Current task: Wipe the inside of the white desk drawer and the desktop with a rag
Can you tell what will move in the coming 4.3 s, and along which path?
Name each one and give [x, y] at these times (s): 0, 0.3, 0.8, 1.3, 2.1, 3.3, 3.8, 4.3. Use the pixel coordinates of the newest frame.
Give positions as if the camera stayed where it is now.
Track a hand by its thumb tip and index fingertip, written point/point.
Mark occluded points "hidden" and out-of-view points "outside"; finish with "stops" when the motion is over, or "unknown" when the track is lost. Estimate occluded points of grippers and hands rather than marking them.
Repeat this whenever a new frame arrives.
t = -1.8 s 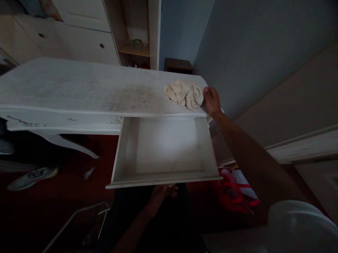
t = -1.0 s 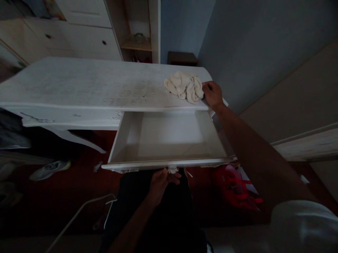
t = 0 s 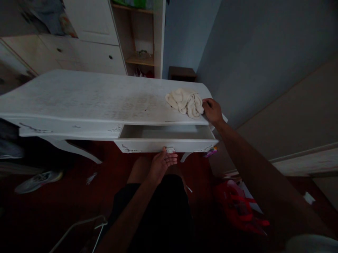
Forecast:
white desk drawer: [166, 139] [166, 135] [165, 131] stops
left hand: [166, 146]/[174, 154] [165, 136]/[172, 142] [165, 129]/[170, 133] [157, 134]/[158, 135] [129, 101]/[129, 99] [120, 113]/[118, 108] [114, 91]/[113, 92] [123, 95]/[125, 95]

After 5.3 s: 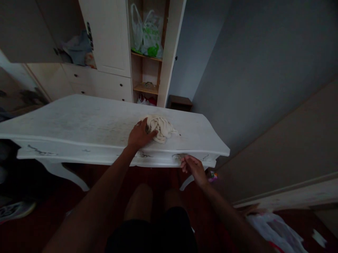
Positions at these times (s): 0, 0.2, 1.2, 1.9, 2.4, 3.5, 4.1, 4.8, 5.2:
white desk drawer: [173, 157] [173, 157] [176, 163] [176, 184] [173, 192] [180, 191] [184, 194] [182, 194] [177, 194]
cream cloth rag: [158, 128] [158, 127] [158, 127] [158, 126] [157, 126] [162, 126] [163, 163] [161, 163] [172, 163]
left hand: [157, 131]/[149, 119] [156, 131]/[150, 120] [156, 130]/[148, 120] [156, 130]/[149, 120] [156, 130]/[149, 120] [171, 133]/[165, 121] [163, 179]/[166, 164] [165, 154]/[154, 149] [180, 155]/[170, 150]
right hand: [185, 156]/[181, 161] [183, 160]/[176, 166] [178, 166]/[176, 168] [183, 216]/[178, 224] [179, 232]/[173, 240] [173, 227]/[169, 218] [181, 235]/[173, 237] [181, 235]/[171, 237] [171, 230]/[166, 224]

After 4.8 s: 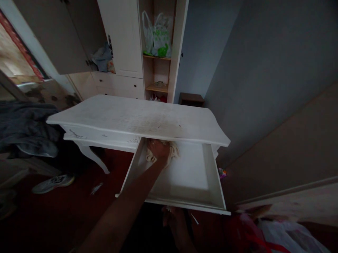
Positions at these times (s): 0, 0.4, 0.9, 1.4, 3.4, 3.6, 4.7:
white desk drawer: [177, 176] [175, 177] [171, 174] [168, 171] hidden [173, 174] [181, 177]
cream cloth rag: [164, 153] [175, 153] [191, 157] [196, 162] [182, 170] [171, 176] [158, 171]
left hand: [166, 142]/[157, 138] [180, 144]/[171, 140] [197, 153]/[191, 143] [202, 163]/[206, 151] [198, 169]/[202, 162] [187, 176]/[195, 171] [159, 151]/[156, 145]
right hand: [171, 206]/[165, 208] [165, 204]/[163, 199] unknown

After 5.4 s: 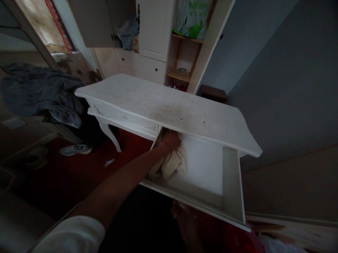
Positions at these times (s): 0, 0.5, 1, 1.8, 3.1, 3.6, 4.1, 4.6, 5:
white desk drawer: [195, 176] [196, 177] [197, 176] [195, 174] hidden hidden [177, 165] stops
cream cloth rag: [171, 161] [172, 159] [172, 167] [179, 174] [197, 173] [195, 171] [195, 171] [189, 164] [193, 168]
left hand: [177, 139]/[174, 133] [178, 137]/[175, 135] [174, 146]/[171, 144] [183, 188]/[170, 162] [223, 195]/[223, 187] [225, 203]/[221, 183] [224, 191]/[220, 176] [216, 170]/[212, 168] [217, 198]/[217, 202]

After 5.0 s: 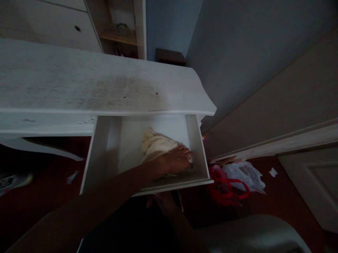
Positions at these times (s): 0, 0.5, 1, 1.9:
cream cloth rag: [161, 150] [161, 150] [162, 150] [151, 146]
left hand: [186, 167]/[188, 170] [191, 168]/[192, 168] [190, 170]/[188, 173] [175, 166]/[178, 170]

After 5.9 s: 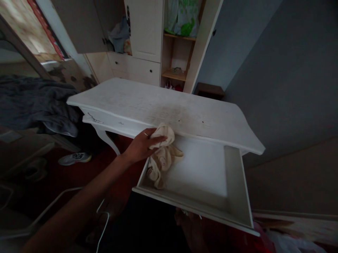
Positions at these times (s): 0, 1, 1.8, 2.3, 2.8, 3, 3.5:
white desk drawer: hidden [199, 179] [197, 175] [192, 174] [188, 172] [190, 173] [185, 171]
cream cloth rag: [163, 152] [172, 151] [193, 181] [211, 208] [263, 166] [253, 114] [188, 113]
left hand: [158, 146]/[165, 139] [170, 159]/[179, 149] unknown

